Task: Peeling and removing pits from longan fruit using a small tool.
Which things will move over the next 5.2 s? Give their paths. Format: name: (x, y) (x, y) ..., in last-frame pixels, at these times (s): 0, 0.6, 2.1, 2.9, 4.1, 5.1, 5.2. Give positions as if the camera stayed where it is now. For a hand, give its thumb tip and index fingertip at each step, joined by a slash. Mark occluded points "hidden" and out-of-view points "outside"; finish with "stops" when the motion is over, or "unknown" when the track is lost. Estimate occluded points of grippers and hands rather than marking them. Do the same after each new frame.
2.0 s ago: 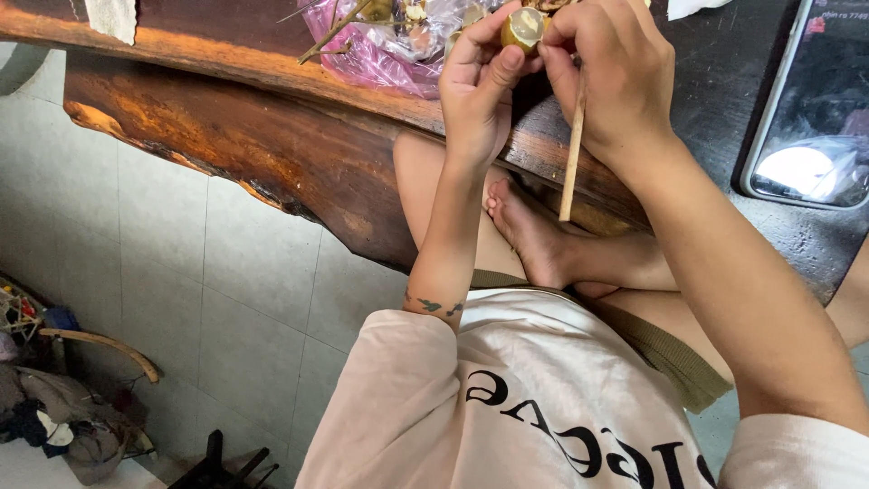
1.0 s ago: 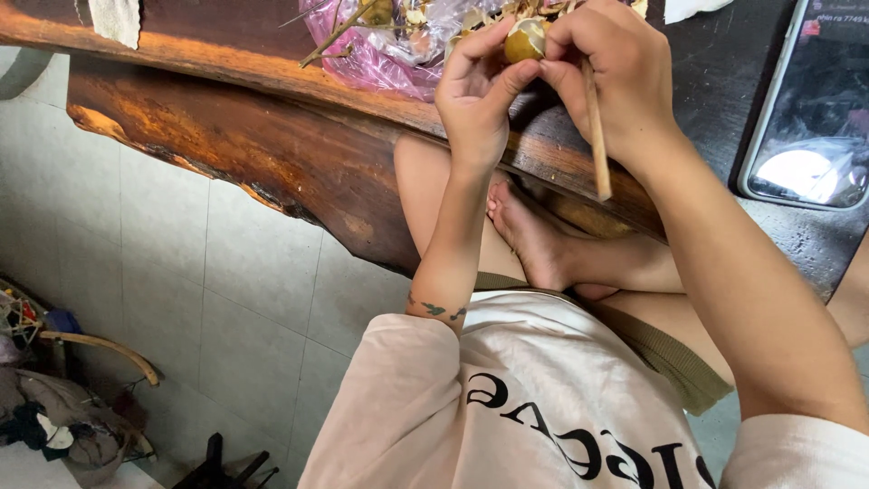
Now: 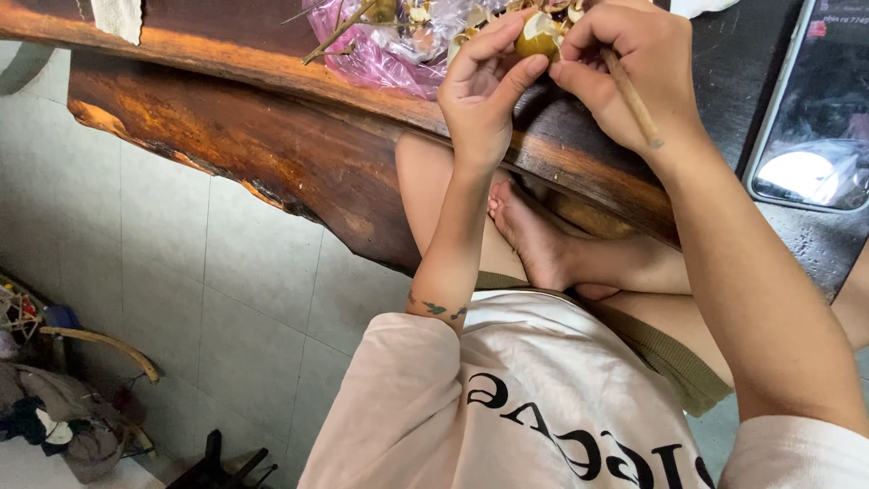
round longan fruit: (538, 37) (552, 39) (541, 49) (547, 53) (549, 53) (529, 54) (522, 49)
wooden-handled pitting tool with metal tip: (621, 77) (743, 47) (646, 79) (626, 89) (640, 89) (646, 72) (633, 73)
left hand: (537, 65)/(519, 34) (547, 63)/(539, 31) (514, 57)/(528, 16) (524, 62)/(540, 22) (521, 65)/(538, 33) (505, 70)/(517, 43) (501, 65)/(509, 34)
right hand: (563, 71)/(575, 65) (596, 41)/(609, 32) (570, 39)/(569, 29) (587, 39)/(588, 45) (580, 26)/(581, 37) (608, 12)/(603, 21) (604, 17)/(597, 21)

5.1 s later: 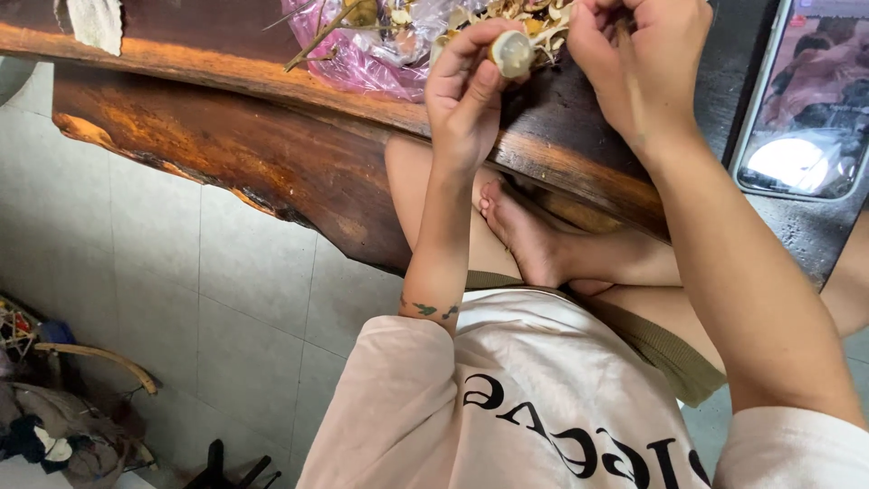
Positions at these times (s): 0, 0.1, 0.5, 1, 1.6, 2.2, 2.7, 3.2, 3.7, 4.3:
round longan fruit: (512, 53) (505, 48) (451, 27) (499, 38) (509, 37) (513, 39) (514, 39) (514, 40) (515, 42) (530, 34)
wooden-handled pitting tool with metal tip: (629, 68) (616, 69) (597, 76) (707, 52) (663, 85) (655, 98) (652, 95) (644, 104) (656, 94) (675, 84)
left hand: (489, 69)/(500, 42) (485, 65)/(491, 33) (441, 51)/(437, 26) (472, 54)/(478, 15) (499, 60)/(495, 24) (503, 63)/(495, 28) (506, 65)/(495, 28) (505, 64)/(494, 29) (507, 64)/(501, 29) (524, 60)/(516, 29)
right hand: (589, 9)/(584, 18) (585, 13)/(578, 18) (584, 29)/(582, 28) outside/(604, 12) (565, 36)/(584, 33) (561, 41)/(583, 54) (566, 36)/(582, 47) (561, 41)/(578, 60) (556, 48)/(563, 59) (542, 51)/(577, 31)

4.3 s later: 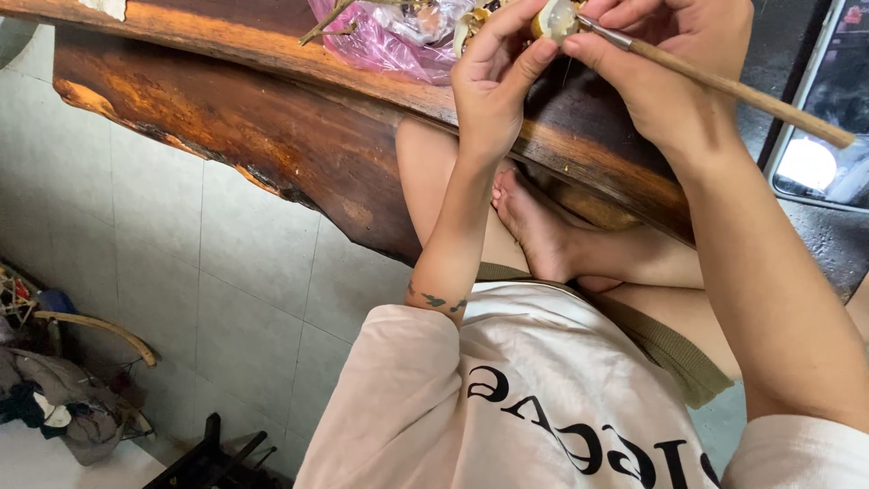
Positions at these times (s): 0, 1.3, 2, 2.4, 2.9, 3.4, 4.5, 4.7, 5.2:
round longan fruit: (555, 19) (569, 42) (540, 19) (535, 22) (533, 20) (537, 24) stops
wooden-handled pitting tool with metal tip: (710, 79) (733, 50) (736, 36) (729, 50) (723, 57) (704, 39) (697, 70) (678, 87) (689, 75)
left hand: (547, 46)/(540, 14) (561, 63)/(560, 24) (532, 39)/(530, 7) (517, 41)/(525, 8) (514, 39)/(522, 5) (511, 42)/(523, 7) (530, 40)/(530, 5) stops
right hand: (569, 37)/(609, 17) (584, 51)/(623, 42) (602, 12)/(638, 12) (593, 7)/(593, 0) (604, 7)/outside (574, 45)/(587, 22) (572, 45)/(581, 39) stops

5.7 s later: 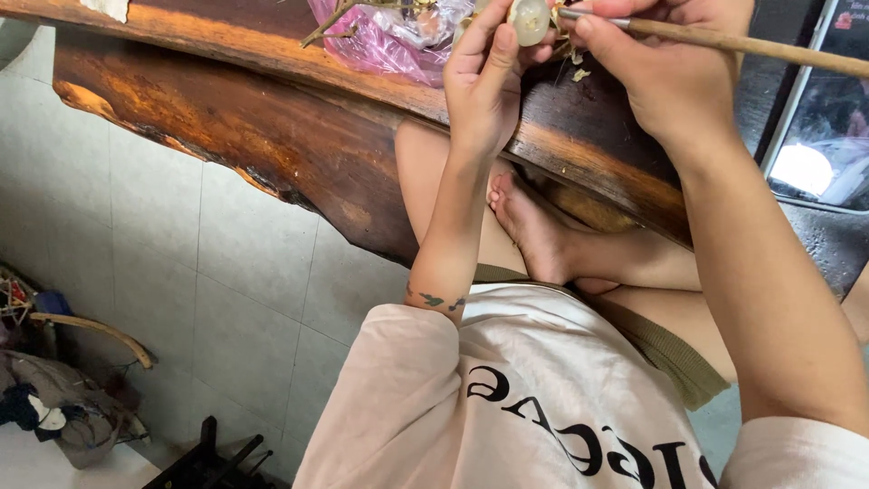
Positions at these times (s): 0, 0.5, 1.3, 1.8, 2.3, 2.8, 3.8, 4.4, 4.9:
wooden-handled pitting tool with metal tip: (716, 39) (737, 28) (705, 61) (643, 105) (610, 114) (608, 110) (630, 104) (645, 87) (637, 95)
left hand: (504, 32)/(517, 1) (500, 31)/(521, 4) (502, 31)/(523, 8) (525, 45)/(524, 8) (527, 45)/(526, 11) (520, 46)/(526, 9) (519, 47)/(530, 6) (518, 34)/(520, 8) (505, 34)/(523, 7)
right hand: (584, 17)/(597, 10) (593, 3)/outside (588, 39)/(608, 27) (575, 51)/(591, 53) (565, 61)/(575, 73) (568, 66)/(569, 70) (571, 71)/(577, 70) (582, 47)/(589, 47) (574, 53)/(583, 58)

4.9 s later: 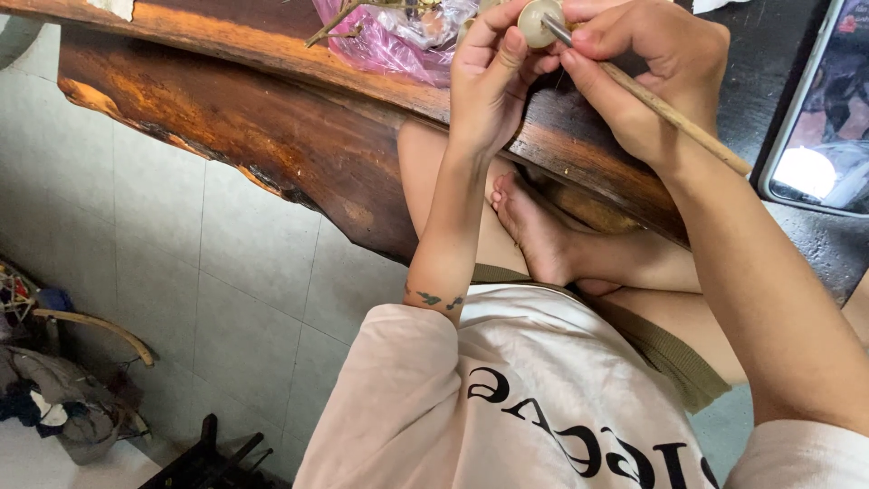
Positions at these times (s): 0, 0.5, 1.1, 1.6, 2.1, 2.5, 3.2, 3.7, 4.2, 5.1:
round longan fruit: (540, 23) (548, 18) (551, 18) (553, 18) (557, 30) (552, 18) (552, 32) (565, 34) stops
wooden-handled pitting tool with metal tip: (644, 95) (649, 94) (648, 96) (681, 71) (692, 73) (664, 75) (689, 78) (711, 57) (713, 56) (729, 39)
left hand: (511, 33)/(529, 6) (529, 30)/outside (537, 35)/(548, 13) (531, 29)/(545, 5) (530, 34)/(558, 4) (534, 32)/outside (529, 37)/(548, 8) (533, 31)/(560, 10) (552, 39)/(566, 4) (571, 54)/(572, 14)
right hand: (580, 53)/(590, 57) (585, 41)/(599, 52) (583, 48)/(593, 52) (590, 40)/(603, 42) (590, 52)/(606, 45) (584, 38)/(594, 35) (590, 54)/(607, 57) (595, 49)/(612, 40) (601, 49)/(612, 40) (617, 39)/(630, 29)

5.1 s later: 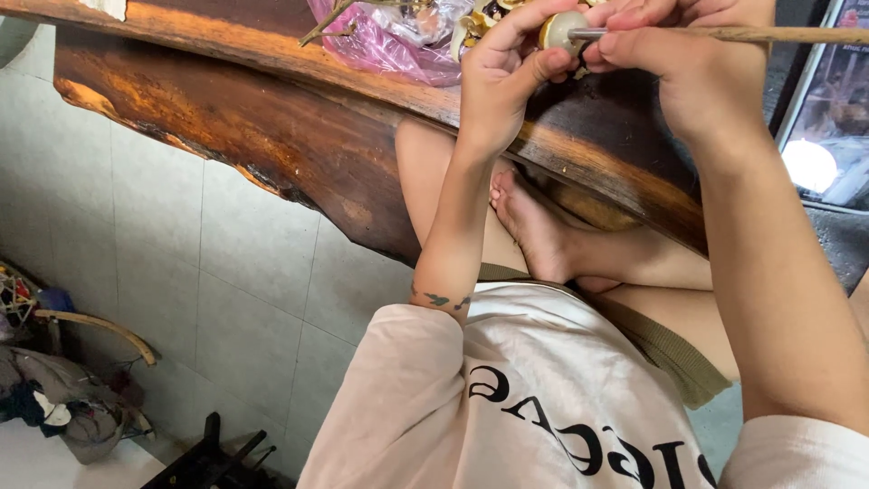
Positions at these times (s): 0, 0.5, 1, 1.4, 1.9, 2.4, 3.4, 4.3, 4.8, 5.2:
round longan fruit: (563, 34) (561, 34) (567, 38) (542, 17) (534, 18) (550, 18) (553, 28) stops
wooden-handled pitting tool with metal tip: (722, 35) (721, 25) (726, 30) (712, 45) (697, 62) (665, 54) (652, 73) (656, 74) (668, 47) (688, 64)
left hand: (565, 51)/(566, 11) (558, 50)/(559, 11) (573, 62)/(566, 13) (546, 39)/(541, 4) (505, 25)/outside (525, 28)/outside (529, 37)/(545, 10) (558, 59)/(561, 8) (547, 54)/(538, 12) (541, 51)/(547, 10)
right hand: (611, 36)/(623, 26) (616, 31)/(630, 19) (607, 39)/(625, 32) outside outside (601, 16)/(580, 2) (597, 29)/(582, 29) (588, 46)/(594, 54) (590, 37)/outside (587, 32)/(580, 16)

